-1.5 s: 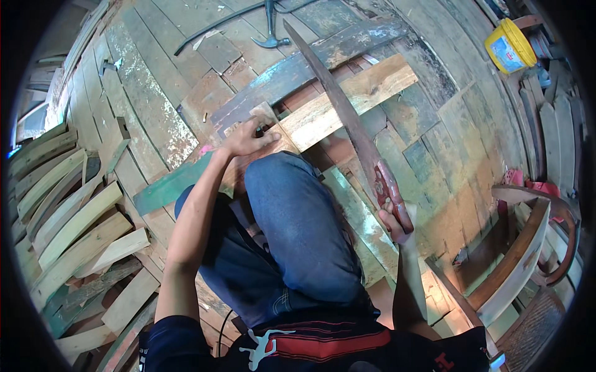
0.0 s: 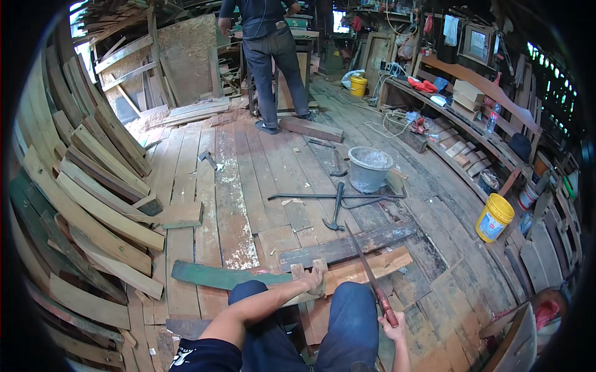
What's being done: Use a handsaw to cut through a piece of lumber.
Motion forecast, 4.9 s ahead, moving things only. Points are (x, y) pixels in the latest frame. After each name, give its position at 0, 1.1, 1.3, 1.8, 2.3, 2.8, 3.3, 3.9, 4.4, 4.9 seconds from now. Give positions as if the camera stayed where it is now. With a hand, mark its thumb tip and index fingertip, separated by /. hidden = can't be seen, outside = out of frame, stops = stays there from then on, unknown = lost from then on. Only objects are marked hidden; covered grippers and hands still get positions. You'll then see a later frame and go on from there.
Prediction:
handsaw with red-brown handle: (372, 277) (383, 283) (385, 278) (367, 281) (349, 285) (345, 287) (336, 271) (338, 264) (337, 269) (337, 274)
long light-brown lumber piece: (335, 277) (335, 280) (321, 268) stops
left hand: (323, 299)/(319, 270) (323, 301)/(314, 273) (315, 281)/(313, 259) (316, 279)/(312, 258) (315, 280)/(308, 262) (319, 280)/(308, 263) (317, 281)/(308, 266) stops
right hand: (378, 319)/(385, 321) (396, 321)/(402, 326) (401, 322)/(408, 327) (387, 325)/(393, 330) (369, 332)/(373, 336) (361, 340)/(366, 342) (349, 317)/(353, 321) (349, 313)/(352, 318) (351, 319)/(354, 324) (352, 321)/(354, 316)

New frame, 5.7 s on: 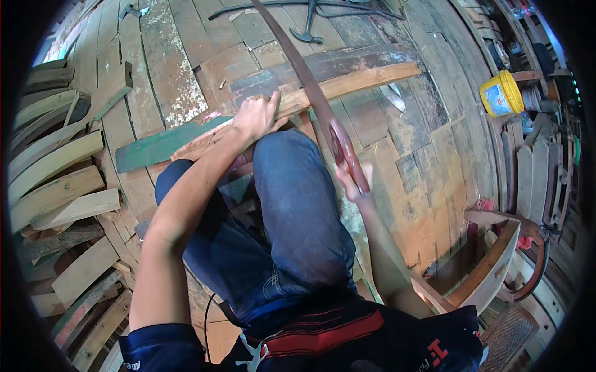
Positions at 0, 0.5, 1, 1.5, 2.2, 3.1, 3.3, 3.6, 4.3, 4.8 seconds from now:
handsaw with red-brown handle: (317, 100) (319, 113) (331, 121) (333, 119) (330, 119) (320, 102) (323, 118) (316, 88) (322, 95) (316, 79)
right hand: (340, 174)/(342, 177) (344, 187)/(347, 171) (356, 203)/(360, 184) (359, 200)/(364, 205) (350, 201)/(355, 205) (339, 182)/(342, 188) (342, 201)/(345, 205) (331, 173)/(335, 179) (336, 174)/(338, 177) (337, 159)/(341, 166)

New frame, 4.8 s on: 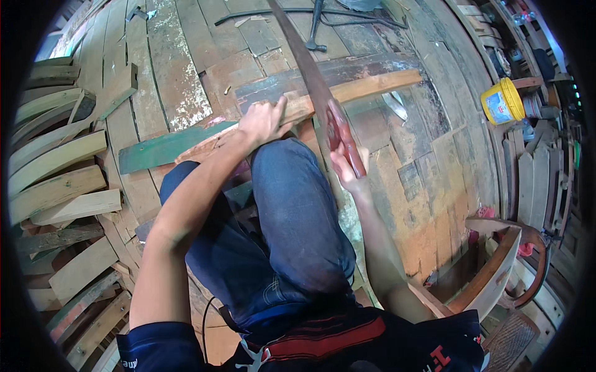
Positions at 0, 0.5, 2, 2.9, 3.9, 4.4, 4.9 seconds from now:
handsaw with red-brown handle: (317, 86) (318, 92) (314, 108) (315, 106) (317, 91) (315, 92) (336, 99)
right hand: (337, 166)/(341, 173) (329, 169)/(334, 177) (334, 179)/(336, 188) (330, 180)/(333, 180) (333, 169)/(337, 174) (341, 151)/(347, 161) (359, 158)/(353, 163)

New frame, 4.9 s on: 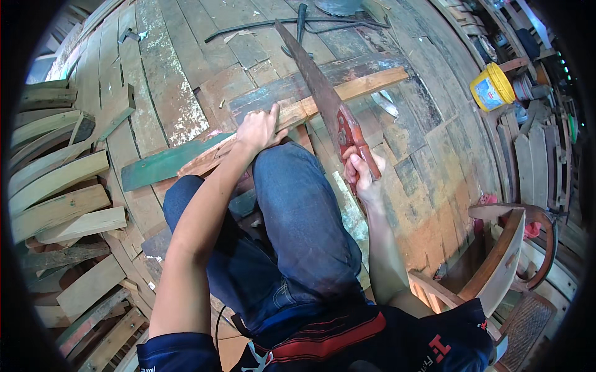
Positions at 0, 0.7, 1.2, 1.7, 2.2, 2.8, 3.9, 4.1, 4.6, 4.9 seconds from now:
handsaw with red-brown handle: (327, 100) (314, 106) (300, 86) (306, 91) (309, 108) (315, 123) (327, 127) (310, 96) (308, 99) (320, 117)
right hand: (354, 155)/(348, 160) (347, 168)/(345, 170) (323, 143)/(326, 150) (328, 151)/(332, 160) (333, 175)/(336, 183) (339, 195)/(339, 200) (349, 191)/(352, 202) (332, 151)/(338, 163) (327, 160)/(334, 172) (344, 177)/(347, 187)

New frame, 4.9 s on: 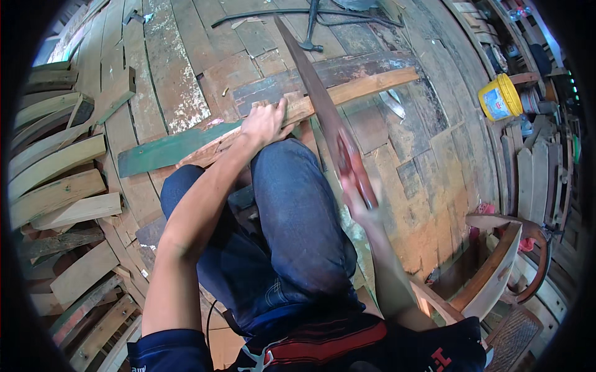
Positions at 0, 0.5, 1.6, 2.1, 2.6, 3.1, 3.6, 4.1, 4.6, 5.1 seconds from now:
handsaw with red-brown handle: (327, 114) (324, 100) (315, 96) (320, 101) (327, 130) (329, 125) (318, 100) (324, 93) (328, 102) (331, 132)
right hand: (347, 178)/(349, 189) (339, 168)/(341, 175) (338, 167)/(341, 175) (339, 173)/(338, 164) (345, 200)/(354, 182) (351, 190)/(357, 201) (335, 166)/(340, 176) (341, 154)/(348, 168) (335, 171)/(338, 164) (353, 210)/(355, 217)

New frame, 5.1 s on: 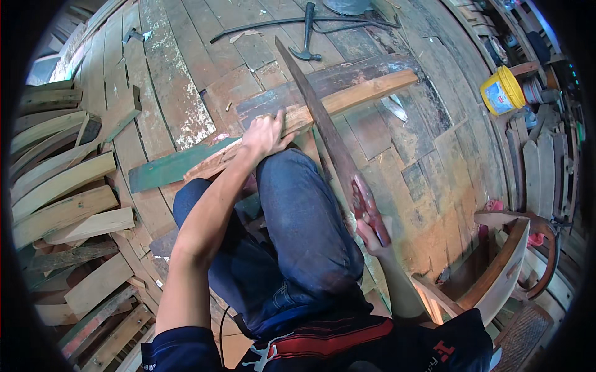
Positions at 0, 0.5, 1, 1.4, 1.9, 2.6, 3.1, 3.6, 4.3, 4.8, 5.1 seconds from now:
handsaw with red-brown handle: (332, 142) (336, 147) (318, 102) (317, 123) (321, 129) (313, 107) (321, 111) (317, 112) (315, 111) (313, 101) (328, 153)
right hand: (357, 218)/(359, 224) (359, 218)/(360, 225) (338, 169)/(340, 175) (338, 197)/(344, 205) (340, 201)/(344, 210) (335, 177)/(341, 185) (337, 176)/(344, 186) (337, 186)/(342, 193) (338, 182)/(344, 191) (331, 167)/(336, 176) (352, 226)/(354, 230)

